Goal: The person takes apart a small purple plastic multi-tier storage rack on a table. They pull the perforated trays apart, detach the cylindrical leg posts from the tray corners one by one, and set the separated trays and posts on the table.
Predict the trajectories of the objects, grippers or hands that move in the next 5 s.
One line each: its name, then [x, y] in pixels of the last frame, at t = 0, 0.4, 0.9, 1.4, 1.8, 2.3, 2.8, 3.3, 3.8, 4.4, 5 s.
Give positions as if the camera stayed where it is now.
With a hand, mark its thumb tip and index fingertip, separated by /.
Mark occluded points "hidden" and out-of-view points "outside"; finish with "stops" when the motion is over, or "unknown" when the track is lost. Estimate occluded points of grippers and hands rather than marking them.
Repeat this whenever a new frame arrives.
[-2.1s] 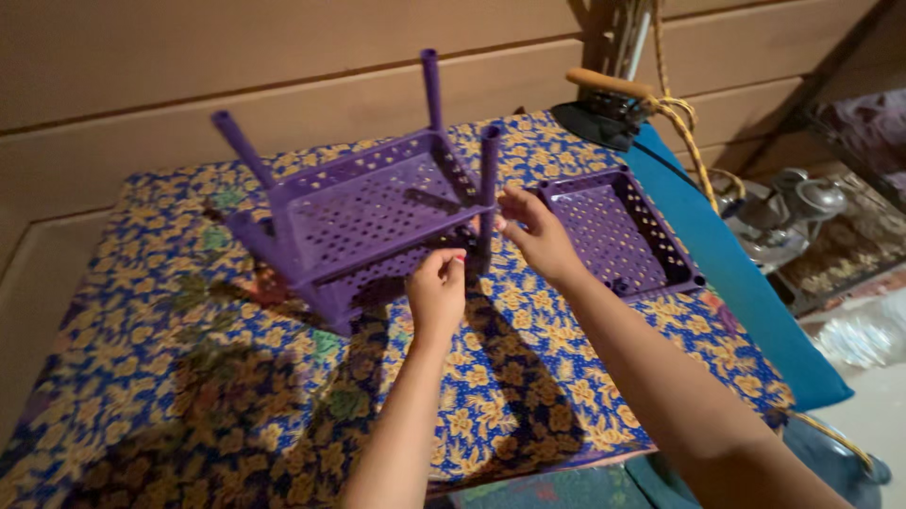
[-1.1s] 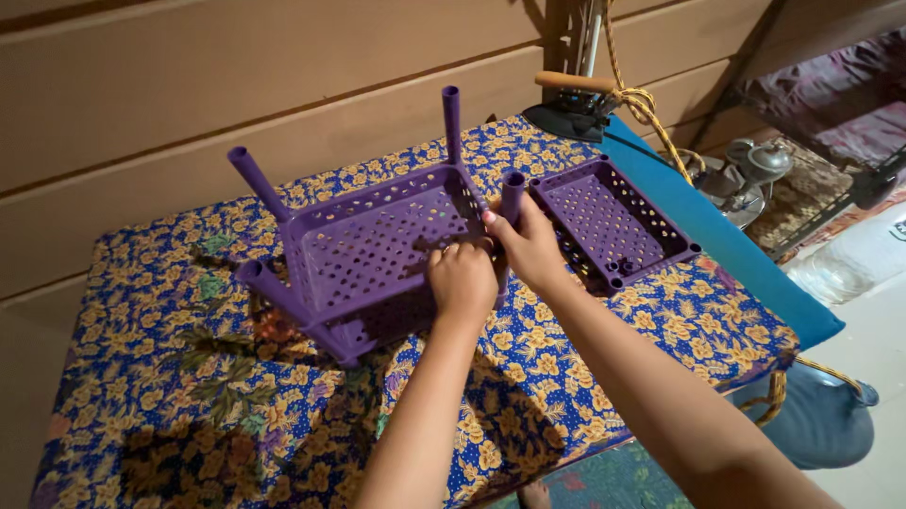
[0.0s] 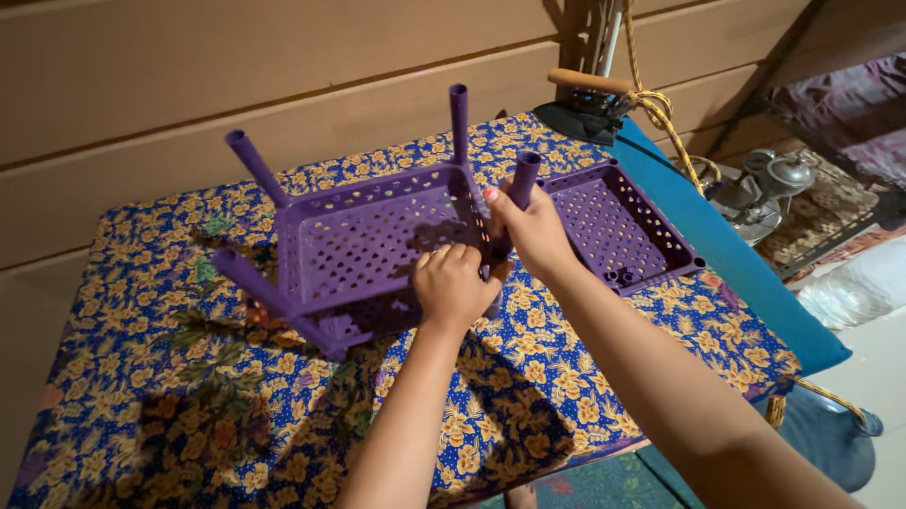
purple perforated plastic tray: [379, 240] [395, 234] [393, 238] [392, 240] [394, 249] [396, 262] [404, 262] [408, 249] [409, 245] [432, 226] [481, 210]
purple perforated plastic tray: [385, 314] [388, 303] [392, 310] [389, 315] [391, 325] [393, 337] [393, 336] [401, 326] [402, 321] [437, 301] [501, 279]
purple plastic leg post: [518, 195] [595, 213] [579, 264] hidden hidden hidden hidden [590, 253] stops
purple plastic leg post: [460, 124] [492, 133] [488, 135] [487, 140] [497, 152] [519, 176] [534, 133] [595, 232] [596, 255] hidden hidden
purple plastic leg post: [255, 283] [254, 252] [245, 258] [244, 263] [243, 269] [249, 270] [255, 264] [261, 267] [268, 267] [303, 246] [376, 240]
purple plastic leg post: [258, 168] [293, 142] [288, 145] [286, 150] [295, 152] [315, 153] [317, 150] [308, 149] [307, 150] [326, 140] [364, 138]
purple plastic leg post: hidden hidden [496, 307] [494, 311] [496, 330] [499, 355] [499, 352] [511, 332] [517, 317] [529, 293] [578, 266]
purple plastic leg post: [316, 336] [316, 311] [313, 315] [307, 316] [308, 322] [310, 322] [314, 319] [320, 321] [326, 320] hidden hidden
left hand: [504, 263]/[475, 265] [512, 280]/[481, 274] [489, 246]/[483, 258] [506, 229]/[481, 217] [506, 248]/[493, 236] [521, 260]/[508, 242] [523, 256]/[502, 215] [526, 236]/[512, 212] [528, 232]/[526, 223] [351, 290]/[332, 282] [400, 274]/[376, 261]
right hand: [489, 190]/[501, 208] [583, 226]/[592, 223] [577, 252]/[588, 243] [510, 180]/[513, 160] [480, 173]/[483, 150] [493, 167]/[493, 178] [520, 125]/[521, 138] [588, 241]/[594, 223] [578, 254]/[588, 248] [484, 202]/[479, 190] [367, 266]/[360, 248]

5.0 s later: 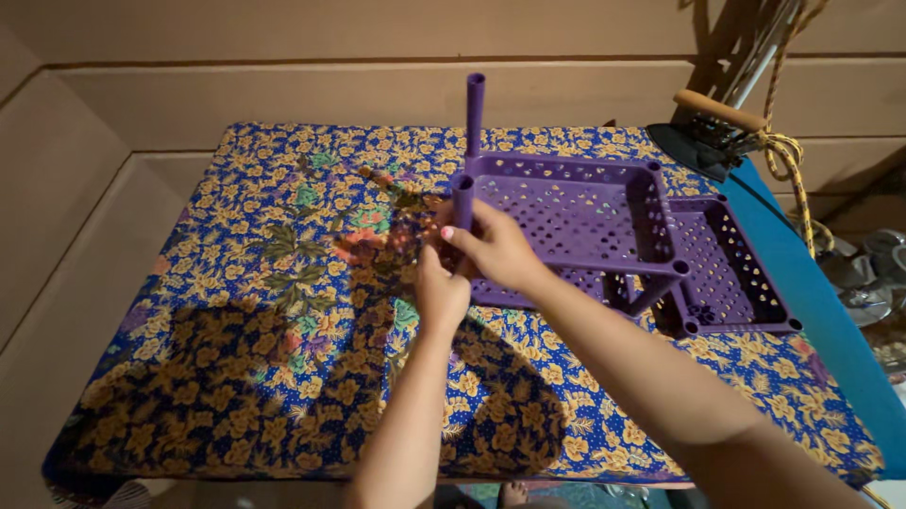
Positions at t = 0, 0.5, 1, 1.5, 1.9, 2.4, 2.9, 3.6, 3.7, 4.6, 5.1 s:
purple perforated plastic tray: [566, 212] [566, 214] [565, 199] [534, 197] [520, 213] [519, 215] [527, 214] [559, 215] [560, 220] [575, 233] [559, 232]
purple perforated plastic tray: [566, 286] [560, 286] [539, 276] [548, 274] [496, 281] [490, 285] [495, 284] [533, 290] [533, 293] [532, 310] [531, 309]
purple plastic leg post: [463, 212] [464, 216] [479, 181] [593, 184] [714, 248] [681, 294] [688, 285] stops
purple plastic leg post: [474, 115] [471, 117] [456, 116] [451, 115] [432, 117] [424, 120] [439, 116] [455, 121] [456, 126] [463, 133] [495, 127]
purple plastic leg post: [651, 294] [654, 291] [648, 268] [634, 273] [624, 278] [617, 280] [619, 291] hidden hidden hidden hidden
purple plastic leg post: hidden hidden hidden hidden [435, 285] [429, 287] [433, 282] [453, 294] [456, 296] [466, 316] [459, 316]
left hand: [471, 251]/[453, 233] [470, 253]/[457, 247] [478, 251]/[457, 238] [524, 243]/[513, 228] [580, 264]/[586, 243] [588, 267]/[591, 253] [578, 261]/[574, 249] [458, 196]/[447, 177] [457, 198]/[451, 181] [469, 214]/[451, 176] [461, 207]/[442, 179]
right hand: [447, 234]/[444, 216] [434, 218]/[456, 242] [443, 182]/[458, 197] [574, 204]/[582, 173] [693, 263]/[708, 245] [674, 296]/[683, 273] [681, 209]/[685, 198] [476, 158]/[483, 136] [467, 152]/[478, 122] [431, 125]/[444, 153] [484, 160]/[486, 136]

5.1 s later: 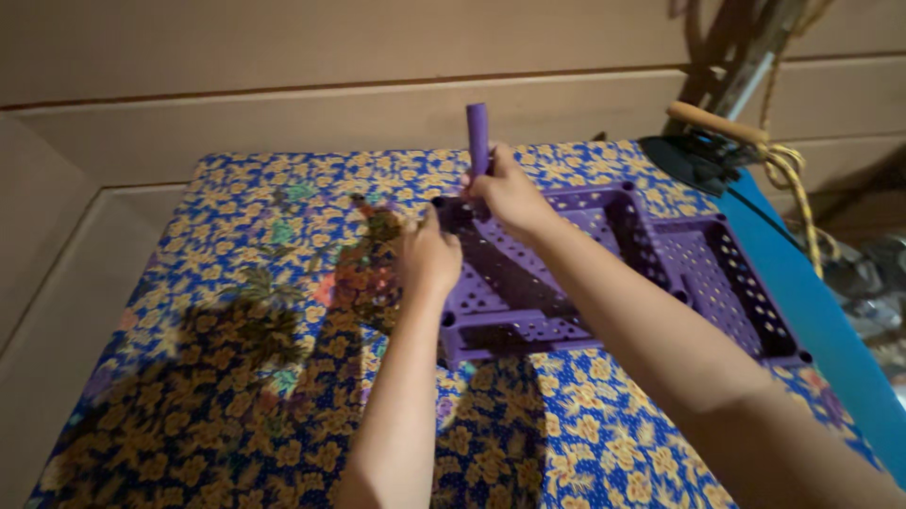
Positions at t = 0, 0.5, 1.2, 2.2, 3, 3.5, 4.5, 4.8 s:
purple perforated plastic tray: [552, 254] [513, 255] [501, 260] [500, 249] [507, 242] [529, 231] [477, 256] [480, 254]
purple perforated plastic tray: [527, 336] [485, 334] [478, 337] [473, 329] [475, 320] [488, 299] hidden hidden
purple plastic leg post: [478, 153] [687, 196] [716, 316] [745, 319] stops
purple plastic leg post: hidden [628, 325] [619, 324] [608, 314] [603, 321] [601, 346] hidden hidden
purple plastic leg post: [452, 346] [427, 341] [416, 339] [411, 334] [408, 311] [423, 269] hidden hidden
left hand: [449, 232]/[427, 204] [606, 276]/[595, 250] [614, 309]/[618, 284] [605, 297]/[601, 294] [606, 306]/[609, 295] [634, 277]/[601, 282] [595, 298]/[581, 293] [600, 294]/[586, 292]
right hand: [469, 183]/[471, 158] [663, 219]/[660, 202] [670, 309]/[686, 295] [610, 301]/[618, 288] [601, 319]/[607, 305] [645, 278]/[648, 262] [592, 291]/[591, 280] [598, 288]/[596, 283]

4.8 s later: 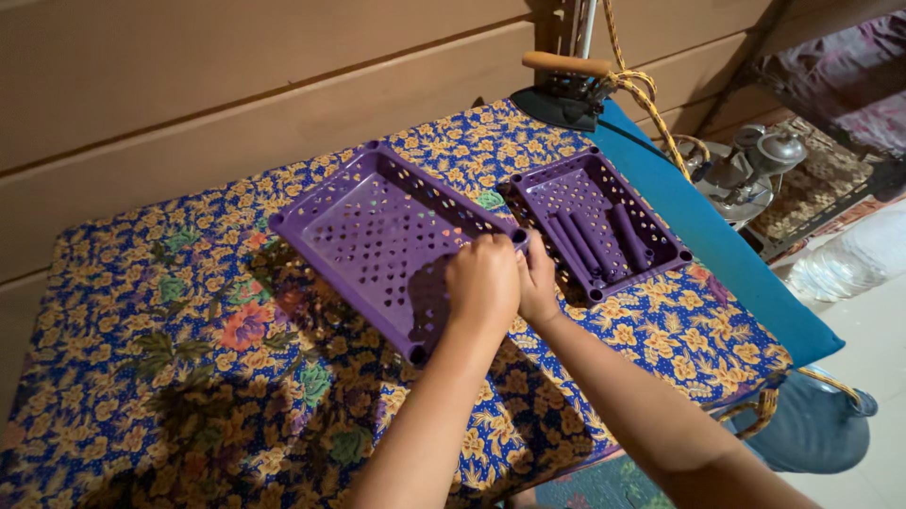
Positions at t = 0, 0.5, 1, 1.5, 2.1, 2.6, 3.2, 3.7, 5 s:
purple perforated plastic tray: [392, 247] [427, 220] [437, 201] [491, 202] [498, 208] [493, 210] [508, 215] [534, 241] [492, 246]
purple perforated plastic tray: hidden [442, 311] [426, 280] [475, 286] [503, 294] [488, 303] [491, 303] [505, 333] [490, 329]
purple plastic leg post: hidden [488, 329] [519, 291] [547, 285] [590, 276] [591, 273] hidden hidden [596, 291]
purple plastic leg post: hidden [326, 258] [334, 257] hidden hidden hidden hidden hidden [426, 365]
left hand: [512, 251]/[500, 254] [408, 221]/[404, 224] [327, 248]/[304, 224] [396, 272]/[376, 260] [419, 287]/[393, 271] [401, 298]/[393, 278] [379, 201]/[379, 192] [379, 206]/[394, 196] [400, 311]/[409, 311]
right hand: [514, 246]/[512, 242] [537, 196]/[535, 181] [561, 182]/[554, 172] [459, 244]/[454, 216] [438, 290]/[415, 273] [431, 303]/[410, 271] [426, 201]/[409, 174] [414, 225]/[393, 205] [598, 220]/[602, 221]

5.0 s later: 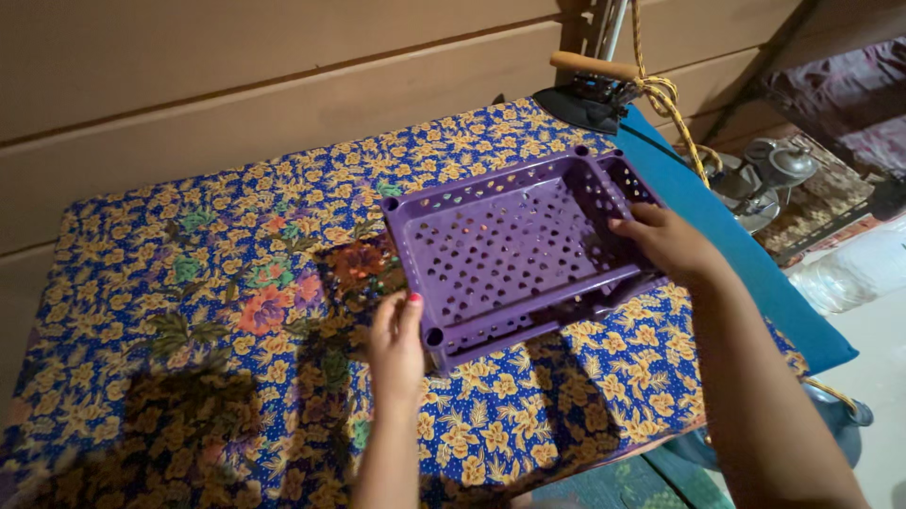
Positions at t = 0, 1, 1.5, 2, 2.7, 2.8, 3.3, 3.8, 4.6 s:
purple perforated plastic tray: [510, 243] [456, 226] [453, 211] [470, 185] [612, 180] [626, 185] [616, 219] [620, 218] [628, 214]
purple perforated plastic tray: [510, 325] [451, 301] [449, 295] [449, 278] stops
purple plastic leg post: [619, 291] [565, 273] [564, 266] [560, 266] [560, 266] [560, 266] [553, 253] [554, 258] [554, 266]
purple plastic leg post: [440, 359] hidden hidden hidden [353, 332] [353, 332] [351, 337] [354, 334] [363, 329]
left hand: [416, 304]/[423, 304] [386, 315]/[374, 293] [380, 303]/[355, 284] [371, 278]/[357, 256] [524, 177]/[481, 150] [550, 193]/[514, 161] [558, 249]/[543, 238] [555, 254]/[541, 243] [515, 295]/[507, 278]
right hand: [616, 223]/[618, 225] [571, 261]/[568, 226] [575, 237]/[577, 211] [613, 226]/[592, 212] [682, 264]/[676, 260] [677, 269]/[680, 264] [638, 285]/[654, 285] [635, 276]/[651, 281] [538, 281]/[548, 258]

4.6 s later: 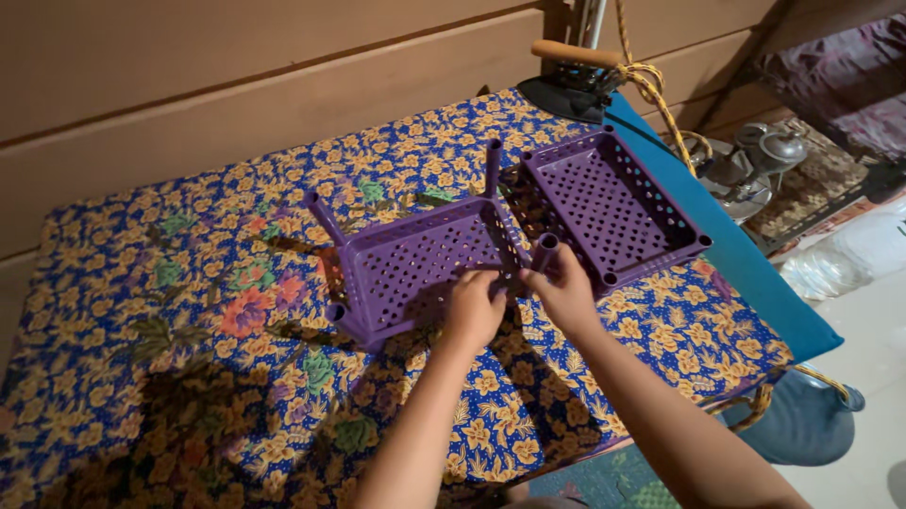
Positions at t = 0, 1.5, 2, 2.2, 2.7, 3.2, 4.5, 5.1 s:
purple perforated plastic tray: [429, 271] [431, 271] [443, 293] [446, 297] [441, 300] [438, 308] [449, 295] [466, 283]
purple plastic leg post: [539, 259] [604, 192] [593, 242] [591, 241] [584, 239] stops
purple plastic leg post: [493, 168] [494, 171] [516, 199] [520, 207] [520, 210] [520, 215] [588, 220] [600, 229]
purple plastic leg post: [351, 327] [342, 330] [340, 354] [338, 358] [337, 365] [333, 372] [348, 353] [379, 328]
purple plastic leg post: [326, 219] [323, 218] [335, 233] [337, 234] [337, 242] [334, 244] [344, 233] [364, 217]
left hand: [503, 288]/[495, 271] [524, 298]/[514, 294] [538, 336]/[527, 324] [548, 327]/[526, 332] [549, 300]/[507, 245] [548, 306]/[510, 256] [519, 322]/[501, 303] [391, 361]/[380, 352]
right hand: [526, 273]/[536, 251] [591, 216]/[606, 194] [580, 230]/[590, 214] [561, 226]/[571, 206] [507, 225]/[509, 217] [492, 209]/[503, 228] [580, 218]/[587, 203] [396, 318]/[388, 292]

